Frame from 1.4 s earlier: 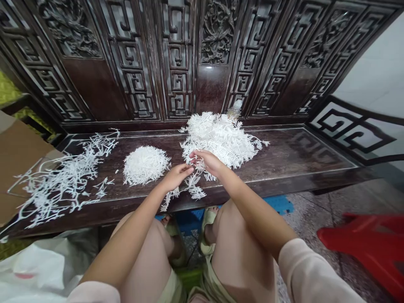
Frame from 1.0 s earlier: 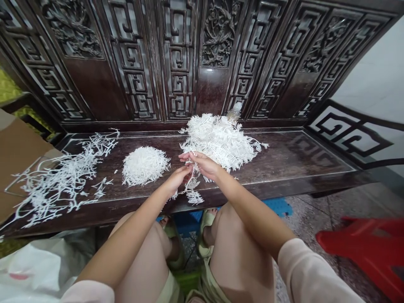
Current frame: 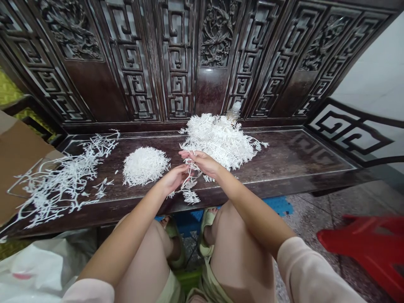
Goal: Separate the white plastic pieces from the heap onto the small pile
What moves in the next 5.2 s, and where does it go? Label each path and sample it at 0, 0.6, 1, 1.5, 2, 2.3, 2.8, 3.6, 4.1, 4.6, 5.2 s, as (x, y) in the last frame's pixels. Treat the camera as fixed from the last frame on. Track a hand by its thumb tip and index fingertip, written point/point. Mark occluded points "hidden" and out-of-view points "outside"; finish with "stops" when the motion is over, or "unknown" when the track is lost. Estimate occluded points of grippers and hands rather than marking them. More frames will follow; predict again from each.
left hand: (191, 166)/(191, 167) (185, 161)/(184, 158) (181, 157)/(182, 156) (189, 161)/(188, 160) (187, 161)/(186, 165) (188, 163)/(186, 169) (188, 164)/(183, 171) (150, 159)/(138, 156) (185, 165)/(187, 159) (186, 164)/(184, 171) (184, 160)/(184, 165)
right hand: (190, 153)/(184, 157) (189, 154)/(192, 162) (186, 162)/(186, 160) (188, 161)/(188, 162) (189, 162)/(189, 163) (188, 160)/(190, 166) (187, 159)/(190, 162) (190, 161)/(189, 166) (186, 160)/(188, 168) (186, 162)/(189, 167) (183, 159)/(186, 164)

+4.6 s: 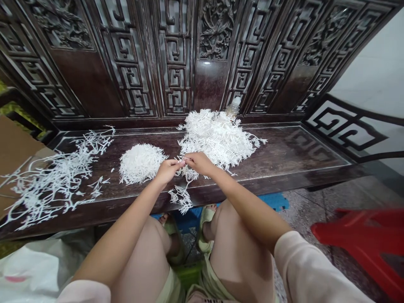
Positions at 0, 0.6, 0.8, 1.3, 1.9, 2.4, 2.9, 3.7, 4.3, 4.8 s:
left hand: (185, 161)/(183, 168) (183, 157)/(183, 163) (183, 158)/(182, 164) (203, 171)/(200, 180) (146, 154)/(132, 149) (189, 163)/(188, 160) (185, 161)/(186, 167) (185, 163)/(187, 161) (183, 164)/(186, 162) (187, 162)/(185, 169)
right hand: (185, 160)/(188, 165) (181, 157)/(184, 161) (181, 157)/(185, 162) (200, 146)/(201, 154) (189, 152)/(185, 156) (185, 156)/(180, 161) (183, 156)/(179, 155) (183, 157)/(186, 158) (183, 158)/(186, 162) (186, 157)/(188, 163)

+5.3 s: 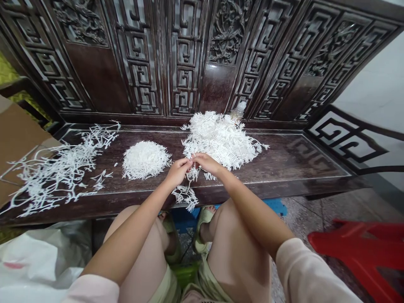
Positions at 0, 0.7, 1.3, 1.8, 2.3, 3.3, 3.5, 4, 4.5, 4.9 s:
white plastic branched sprig: (189, 180) (189, 178) (187, 167) (194, 165) (196, 169) (187, 177) stops
left hand: (192, 162)/(189, 169) (144, 153)/(146, 150) (177, 168)/(178, 162) (189, 167)/(183, 151) (179, 162)/(179, 156) (188, 162)/(192, 156) (186, 159)/(188, 157) (189, 159)/(187, 163) (188, 156)/(187, 161) (188, 155)/(189, 159)
right hand: (192, 159)/(192, 163) (201, 151)/(201, 154) (206, 143)/(207, 149) (209, 142)/(214, 151) (212, 143)/(219, 153) (191, 161)/(192, 164) (193, 160)/(193, 162) (191, 163)/(194, 163) (191, 165)/(192, 165) (190, 164)/(192, 167)

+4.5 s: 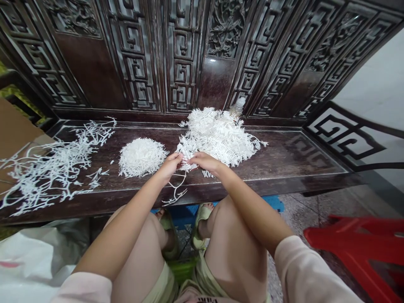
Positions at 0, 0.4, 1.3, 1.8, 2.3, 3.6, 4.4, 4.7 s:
white plastic branched sprig: (184, 173) (184, 173) (183, 172) (178, 159) (185, 154) (181, 168) (179, 175) (179, 175)
left hand: (185, 153)/(184, 158) (185, 152)/(186, 156) (187, 154)/(185, 160) (183, 151)/(181, 157) (183, 147)/(183, 155) (181, 160)/(178, 166) (182, 163)/(179, 170) (183, 162)/(183, 170)
right hand: (188, 162)/(189, 163) (187, 161)/(189, 165) (188, 160)/(188, 164) (183, 153)/(184, 160) (195, 147)/(194, 152) (186, 161)/(187, 159) (186, 165)/(186, 170) (187, 161)/(186, 166)

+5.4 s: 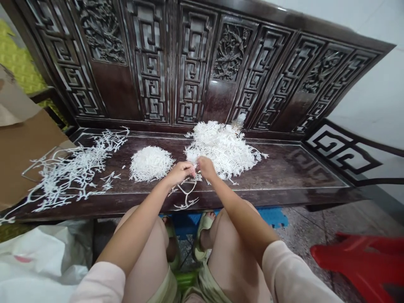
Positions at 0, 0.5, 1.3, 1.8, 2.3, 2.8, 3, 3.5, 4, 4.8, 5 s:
white plastic branched sprig: (191, 181) (186, 163) (186, 175) (184, 178) (188, 183) (191, 184) (191, 184) (192, 177) (188, 174) (189, 168) (189, 168)
left hand: (197, 171)/(196, 180) (156, 160)/(156, 161) (178, 158)/(180, 155) (196, 169)/(196, 171) (196, 167)/(194, 175) (196, 172)/(191, 179) (195, 170)/(190, 178) (191, 172)/(189, 177) (184, 170)/(189, 170) (197, 171)/(197, 178) (196, 170)/(196, 177)
right hand: (205, 156)/(204, 163) (206, 159)/(205, 163) (196, 166)/(198, 170) (196, 166)/(197, 170) (196, 167)/(198, 171) (196, 171)/(199, 175) (195, 172)/(198, 175) (208, 163)/(208, 163) (196, 168)/(200, 171) stops

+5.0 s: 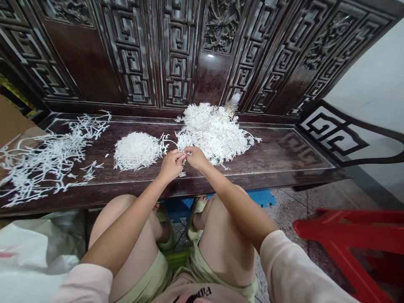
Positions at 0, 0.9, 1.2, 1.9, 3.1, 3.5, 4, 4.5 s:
white plastic branched sprig: (175, 154) (170, 152) (169, 156) (182, 158) (185, 159) (188, 162) stops
left hand: (183, 156)/(184, 163) (139, 146)/(132, 140) (150, 141)/(153, 136) (181, 150)/(182, 144) (181, 149)/(181, 149) (182, 144)/(182, 154) (185, 150)/(183, 155) (186, 149)/(184, 158)
right hand: (185, 155)/(185, 158) (183, 152)/(182, 154) (183, 154)/(180, 155) (184, 151)/(187, 159) (181, 147)/(183, 149) (183, 150)/(182, 151) (187, 152)/(186, 153) (185, 152)/(185, 154)

